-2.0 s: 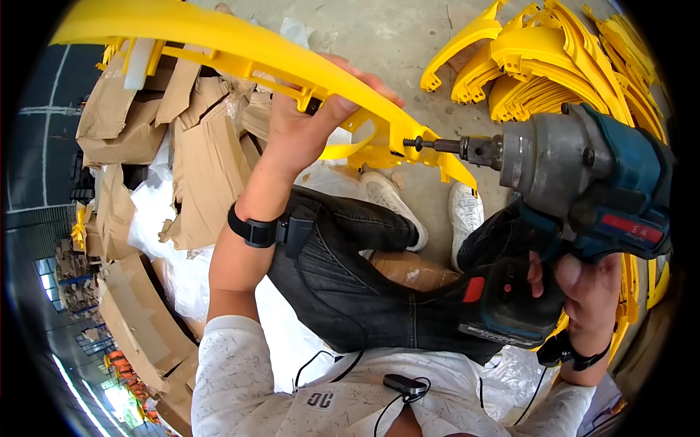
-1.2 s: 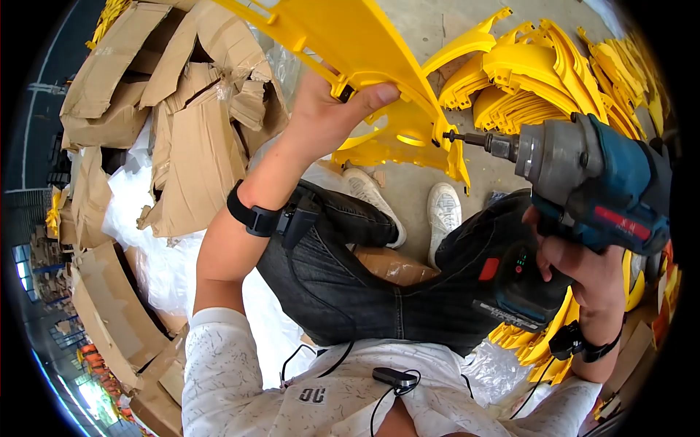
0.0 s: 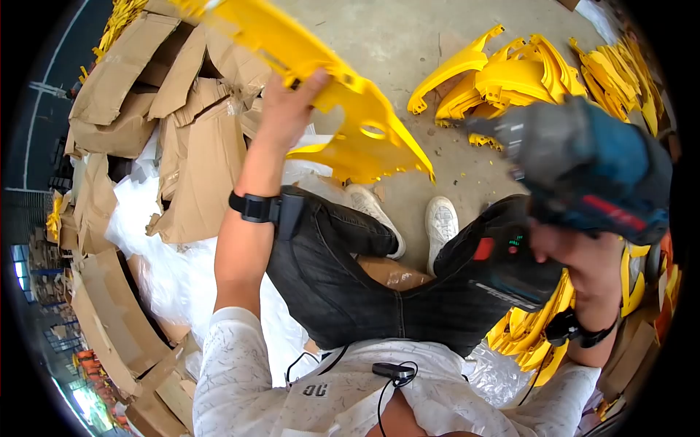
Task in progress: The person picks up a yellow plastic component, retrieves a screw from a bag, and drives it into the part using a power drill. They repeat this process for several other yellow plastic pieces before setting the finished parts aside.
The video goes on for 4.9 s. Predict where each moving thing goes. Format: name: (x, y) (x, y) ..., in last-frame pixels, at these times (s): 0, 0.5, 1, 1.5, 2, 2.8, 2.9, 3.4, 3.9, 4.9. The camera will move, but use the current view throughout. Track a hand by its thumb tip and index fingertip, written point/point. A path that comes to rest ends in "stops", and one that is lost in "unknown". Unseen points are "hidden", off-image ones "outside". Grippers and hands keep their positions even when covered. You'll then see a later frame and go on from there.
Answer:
teal cordless power drill: (585, 169) (579, 178) (502, 174) stops
long assembled yellow plastic panel: (328, 82) (312, 25) (339, 14) (340, 47) (318, 24) (319, 47) (320, 48) (323, 55) (312, 59) (364, 85)
left hand: (334, 78)/(335, 63) (290, 20)/(273, 11) outside (315, 3)/outside (291, 13)/outside (332, 22)/outside (337, 16)/outside (343, 39)/outside (316, 29)/outside (373, 36)/outside
right hand: (544, 234)/(545, 197) (556, 173)/(565, 165) (502, 167)/(504, 163) (507, 262)/(504, 264) (487, 276)/(488, 270) (482, 296)/(480, 293) (483, 296)/(481, 294) (486, 299)/(484, 298) (515, 257)/(513, 258) (526, 141)/(522, 140)

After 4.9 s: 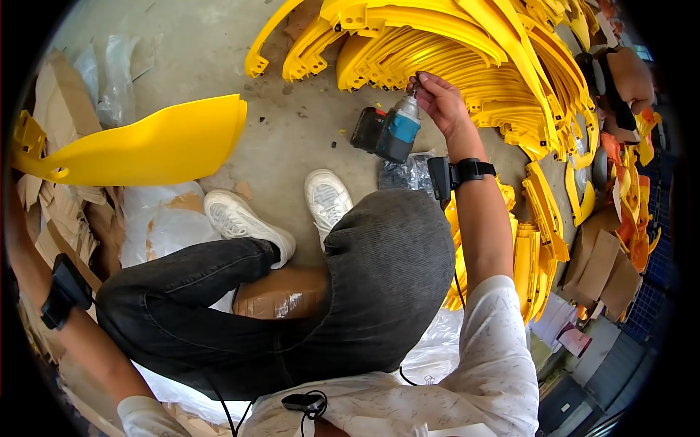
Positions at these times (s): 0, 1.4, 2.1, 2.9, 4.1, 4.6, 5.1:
long assembled yellow plastic panel: (77, 158) (82, 159) (42, 160) hidden hidden hidden hidden
right hand: (424, 74)/(417, 72) (423, 77)/(419, 73) (380, 136)/(390, 122) unknown

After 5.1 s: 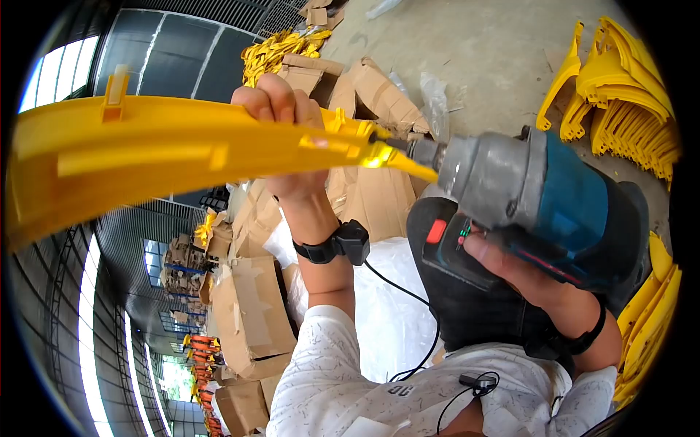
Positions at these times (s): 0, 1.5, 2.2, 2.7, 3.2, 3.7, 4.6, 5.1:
teal cordless power drill: (541, 199) (542, 182) (546, 183) stops
long assembled yellow plastic panel: (262, 142) (476, 44) (581, 47) (643, 116) hidden hidden hidden hidden
left hand: (251, 170)/(269, 115) (426, 54)/(399, 44) (555, 46)/outside unknown
right hand: (474, 253)/(470, 231) (537, 182)/(549, 166) (628, 253)/(663, 202) unknown

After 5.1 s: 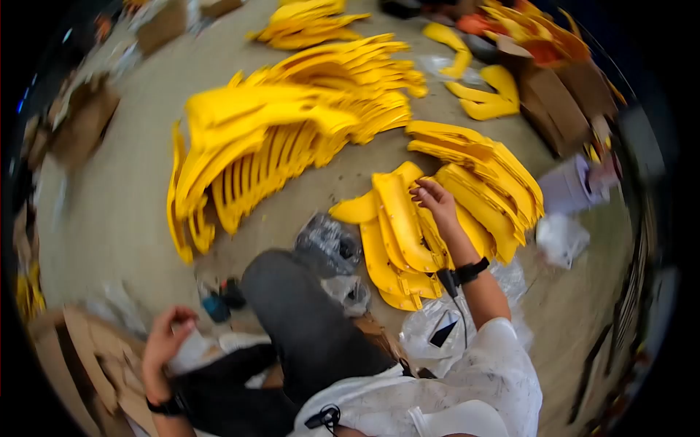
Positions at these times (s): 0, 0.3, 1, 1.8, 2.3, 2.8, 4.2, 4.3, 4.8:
curved yellow plastic panel with hole: (246, 106) (246, 106) (238, 104) (285, 42) (205, 244) (109, 310) (232, 304) (238, 300) (267, 280)
narrow yellow plastic strip: hidden hidden hidden hidden hidden hidden (427, 194) (438, 183) (325, 203)
left hand: (192, 322)/(191, 315) (155, 318)/(152, 310) (178, 333)/(174, 319) (157, 324)/(156, 309) (76, 259)/(107, 232) (59, 365)/(56, 337) (190, 339)/(171, 318) (195, 346)/(165, 313) (234, 363)/(222, 331)
right hand: (422, 188)/(418, 180) (304, 225)/(301, 220) (208, 127)/(219, 98) outside unknown

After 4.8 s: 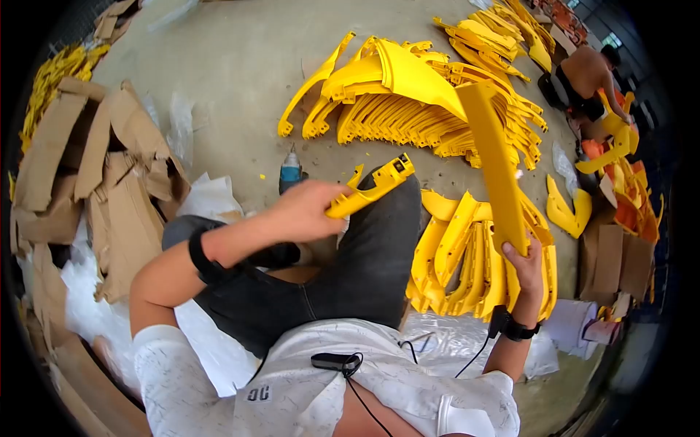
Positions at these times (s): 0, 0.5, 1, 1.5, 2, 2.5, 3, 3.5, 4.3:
curved yellow plastic panel with hole: (363, 193) (293, 199) (282, 213) (232, 207) (241, 211) (230, 196) (257, 191) (251, 191) (245, 192)
narrow yellow plastic strip: (494, 169) (481, 217) (463, 183) (436, 181) (341, 86) (285, 105) (179, 82) (140, 116) (138, 145)
left hand: (341, 220)/(353, 188) (295, 203)/(316, 168) (287, 211)/(298, 186) (326, 208)/(313, 179) (238, 156)/(237, 137) (217, 153)/(217, 134) (173, 148)/(173, 132) (142, 135)/(140, 118) (133, 142)/(155, 130)
right hand: (504, 245)/(507, 224) (561, 260)/(568, 242) (568, 205)/(581, 170) (571, 164)/(581, 116) (298, 169)/(313, 126) (250, 165)/(255, 144) (331, 134)/(337, 117) (410, 224)/(410, 220) (414, 219)/(420, 217)

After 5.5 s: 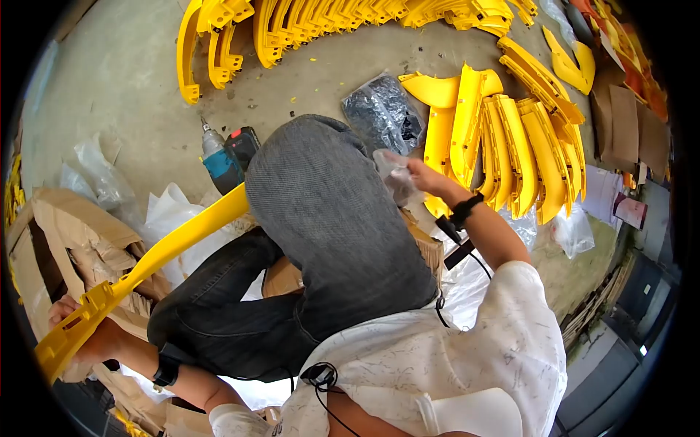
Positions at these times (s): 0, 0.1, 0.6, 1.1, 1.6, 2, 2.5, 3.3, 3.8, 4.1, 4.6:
curved yellow plastic panel with hole: (180, 240) (183, 238) (183, 237) (182, 236) (186, 237) (187, 237) (160, 247) (137, 246) (136, 246) (139, 246) (142, 244)
narrow yellow plastic strip: (68, 336) (68, 334) (66, 335) (66, 336) (62, 333) (68, 328) (64, 343) stops
small clear plastic screw bag: (396, 175) (410, 174) (412, 121) (399, 119) (409, 120) (411, 123) hidden hidden hidden hidden hidden
small black screw: hidden hidden hidden hidden hidden hidden (270, 88) (201, 112) stops
right hand: (391, 174)/(382, 157) (410, 173)/(400, 161) (417, 117)/(412, 116) (410, 126)/(409, 125) (411, 126)/(412, 123) (433, 123)/(435, 123) (266, 75)/(269, 76) (204, 108)/(199, 107) (200, 110)/(195, 111) stops

